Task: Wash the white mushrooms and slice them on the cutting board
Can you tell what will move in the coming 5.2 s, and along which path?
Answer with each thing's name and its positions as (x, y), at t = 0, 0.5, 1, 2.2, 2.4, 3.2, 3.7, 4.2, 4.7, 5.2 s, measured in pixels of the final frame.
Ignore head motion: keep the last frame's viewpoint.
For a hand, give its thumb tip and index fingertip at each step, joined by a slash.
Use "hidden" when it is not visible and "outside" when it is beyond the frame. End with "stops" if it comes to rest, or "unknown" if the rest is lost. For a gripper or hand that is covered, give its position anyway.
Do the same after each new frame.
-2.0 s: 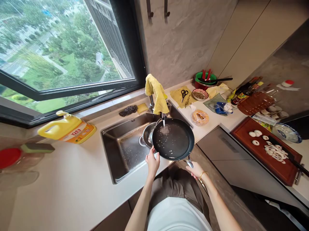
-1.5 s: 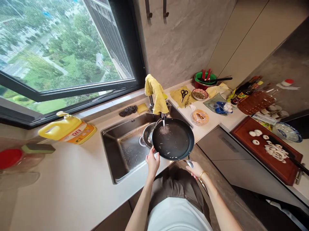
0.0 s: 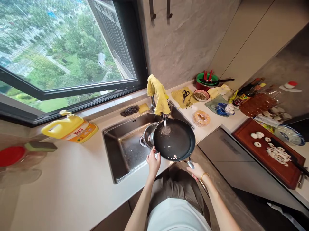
black frying pan: (174, 140) (174, 139) (175, 140) (172, 142) (172, 141) (172, 140) (176, 144) (228, 168) outside outside
right hand: (187, 168)/(188, 168) (187, 168)/(188, 168) (188, 168)/(189, 168) (187, 169)/(188, 169) (187, 169)/(188, 168) (186, 170)/(189, 170) (192, 179)/(193, 176) outside outside outside

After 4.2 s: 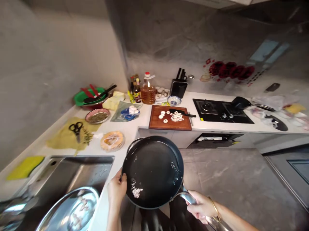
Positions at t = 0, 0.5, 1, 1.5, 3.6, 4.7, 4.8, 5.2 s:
black frying pan: (153, 172) (210, 123) (216, 102) (212, 99) stops
left hand: (123, 174)/(124, 169) (191, 119)/(191, 116) (203, 101)/(202, 99) (204, 101)/(202, 99) (223, 123)/(222, 121) (221, 143)/(220, 140) (221, 142)/(220, 139) (206, 138)/(205, 136)
right hand: (187, 211)/(188, 203) (236, 144)/(236, 143) (236, 115)/(235, 115) (231, 106)/(229, 106) (223, 115)/(224, 115) (224, 116)/(225, 115) unknown

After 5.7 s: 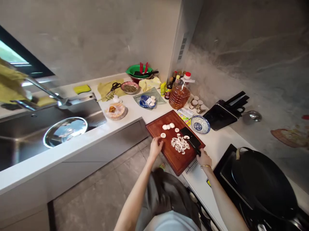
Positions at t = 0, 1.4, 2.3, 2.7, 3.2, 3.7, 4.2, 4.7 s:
black cleaver: (192, 140) (175, 150) (181, 154) (178, 150) (179, 151) (179, 148) stops
white mushroom: (163, 135) (164, 136) (172, 142) stops
left hand: (162, 142)/(162, 138) (163, 137)/(165, 133) (172, 143)/(171, 141) (173, 143)/(172, 142) stops
right hand: (199, 155)/(200, 152) (182, 165)/(178, 171) (183, 166)/(184, 165) (180, 163)/(182, 165) (181, 165)/(184, 165) (182, 163)/(184, 164) stops

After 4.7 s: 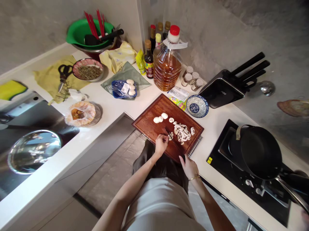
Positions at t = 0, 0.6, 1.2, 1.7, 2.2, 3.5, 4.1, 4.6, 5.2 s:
white mushroom: (169, 137) (169, 138) (169, 138) (169, 138) (168, 137) (169, 136) (168, 135) (178, 136) hidden
left hand: (168, 137)/(168, 138) (168, 136)/(168, 139) (168, 136)/(168, 139) (168, 136)/(168, 139) (167, 137)/(168, 139) (166, 136)/(167, 139) (167, 136)/(168, 138) (173, 135)/(171, 130) (182, 137)/(176, 136)
right hand: (181, 157)/(183, 156) (181, 160)/(184, 157) (181, 156)/(182, 155) (181, 159)/(183, 158) (177, 153)/(179, 153) (178, 156)/(180, 156) (177, 152)/(177, 151) (185, 157)/(188, 154) (184, 159)/(186, 156)

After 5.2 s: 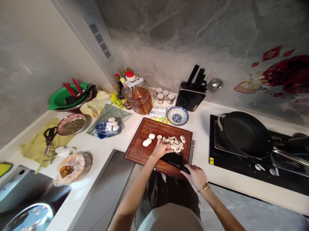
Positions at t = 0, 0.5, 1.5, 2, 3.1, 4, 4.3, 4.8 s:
black cleaver: (174, 160) (172, 159) (180, 150) (178, 153) (173, 159) (171, 156) (172, 160) (169, 157)
white mushroom: (146, 143) (148, 141) (157, 154) (154, 150) (162, 157) stops
left hand: (173, 149)/(169, 151) (151, 143)/(150, 136) (169, 157)/(172, 145) (159, 149)/(159, 144) (162, 156)/(161, 158) stops
right hand: (183, 171)/(184, 167) (183, 171)/(184, 177) (188, 165)/(185, 170) (186, 172)/(186, 176) (180, 172)/(182, 170) (180, 170)/(182, 169) (180, 174)/(183, 170) (176, 169)/(179, 168)

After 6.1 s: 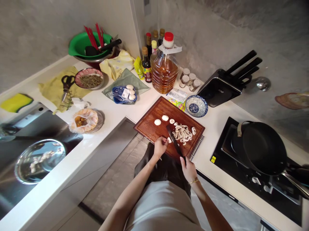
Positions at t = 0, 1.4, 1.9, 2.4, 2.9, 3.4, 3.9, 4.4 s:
black cleaver: (174, 141) (173, 142) (171, 141) (173, 139) (172, 142) (171, 141) (170, 141) (181, 138)
left hand: (167, 140)/(167, 142) (167, 140)/(166, 142) (166, 140)/(166, 142) (167, 140)/(166, 142) (167, 140)/(166, 141) (166, 140)/(167, 141) (166, 140)/(166, 140) (172, 138)/(171, 137)
right hand: (182, 157)/(182, 156) (179, 158)/(180, 156) (177, 156)/(178, 153) (178, 155)/(178, 152) (178, 158)/(179, 156) (177, 157)/(178, 155) (175, 156)/(177, 153) (185, 156)/(181, 158)

